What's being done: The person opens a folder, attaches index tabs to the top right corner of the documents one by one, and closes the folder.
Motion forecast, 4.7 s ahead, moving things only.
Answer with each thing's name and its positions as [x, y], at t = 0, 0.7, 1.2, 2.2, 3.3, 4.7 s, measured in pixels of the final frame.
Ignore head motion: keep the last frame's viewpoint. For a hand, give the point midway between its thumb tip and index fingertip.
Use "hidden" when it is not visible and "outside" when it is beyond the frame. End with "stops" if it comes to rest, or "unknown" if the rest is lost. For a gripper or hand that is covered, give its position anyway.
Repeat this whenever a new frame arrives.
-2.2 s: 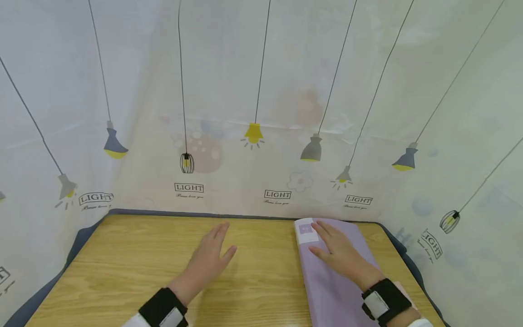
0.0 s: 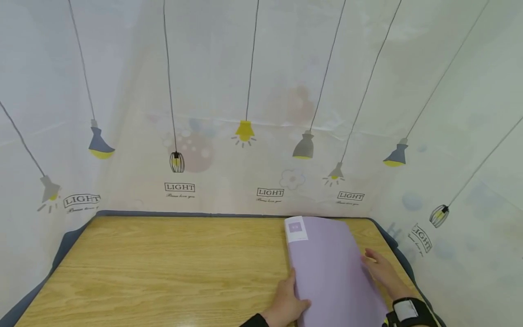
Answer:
purple folder with documents: [331, 275] [301, 276] [272, 280] [252, 282] stops
left hand: [300, 279] [267, 283] [237, 294] [213, 300] [228, 301] [275, 312]
right hand: [360, 247] [335, 250] [313, 257] [300, 260] [302, 259] [310, 268]

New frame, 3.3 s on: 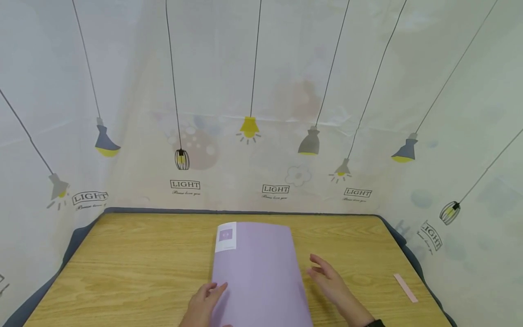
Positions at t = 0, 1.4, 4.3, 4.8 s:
purple folder with documents: [258, 279] [258, 278] [217, 285] [216, 284]
left hand: [234, 298] [281, 309] unknown
right hand: [308, 257] [316, 266] [300, 287] [300, 287]

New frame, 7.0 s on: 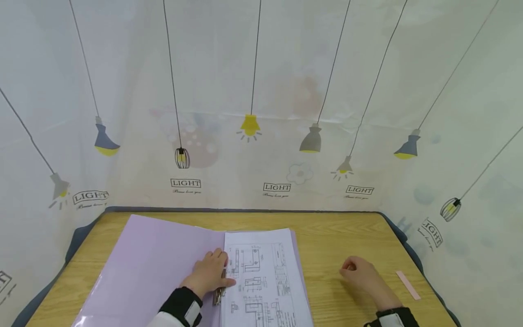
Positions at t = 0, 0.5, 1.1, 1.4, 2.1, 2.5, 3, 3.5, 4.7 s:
pad of pink index tabs: [408, 285] [406, 282] [406, 283] [403, 283] [337, 269] [285, 292] [271, 298] stops
left hand: [234, 269] [234, 269] [233, 269] [233, 269] [238, 266] [266, 282] [262, 291] stops
right hand: [339, 266] [396, 285] [401, 288] [398, 288] [336, 269] [290, 288] [273, 294] [271, 294] [274, 282]

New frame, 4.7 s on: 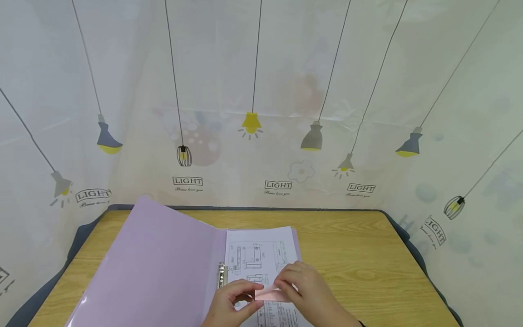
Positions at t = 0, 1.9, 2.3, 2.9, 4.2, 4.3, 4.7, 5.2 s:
single pink index tab: [272, 291] [292, 259] [293, 260] [296, 258] [300, 241] [299, 237] [295, 227] [292, 231]
right hand: [274, 279] [292, 255] [294, 255] [297, 253] [297, 233] [296, 231] [293, 223] [289, 225]

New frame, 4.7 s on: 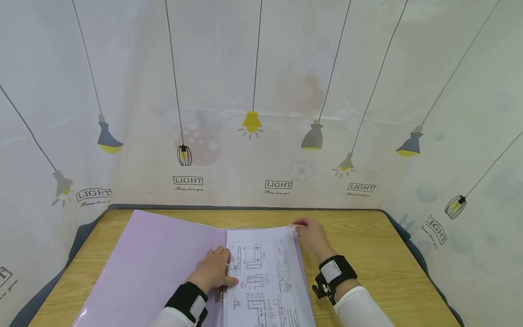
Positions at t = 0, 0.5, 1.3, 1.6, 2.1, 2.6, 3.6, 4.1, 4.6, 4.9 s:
single pink index tab: [296, 226] [292, 230] [289, 232] [288, 233] [287, 233] [288, 233] [295, 231] stops
right hand: [293, 223] [289, 225] [289, 227] [289, 227] [289, 227] [290, 228] [296, 234] stops

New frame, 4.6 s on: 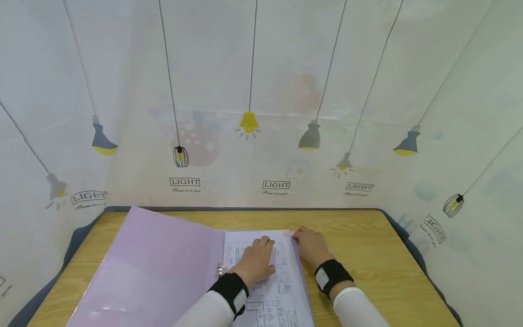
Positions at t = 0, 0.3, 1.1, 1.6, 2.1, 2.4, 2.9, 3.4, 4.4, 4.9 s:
left hand: [274, 248] [282, 244] [286, 243] [287, 244] [287, 244] [283, 243] [247, 252] [228, 270] stops
right hand: [294, 235] [295, 234] [294, 234] [302, 232] [303, 233] [303, 233] [303, 232] [303, 233] [304, 243] [301, 260]

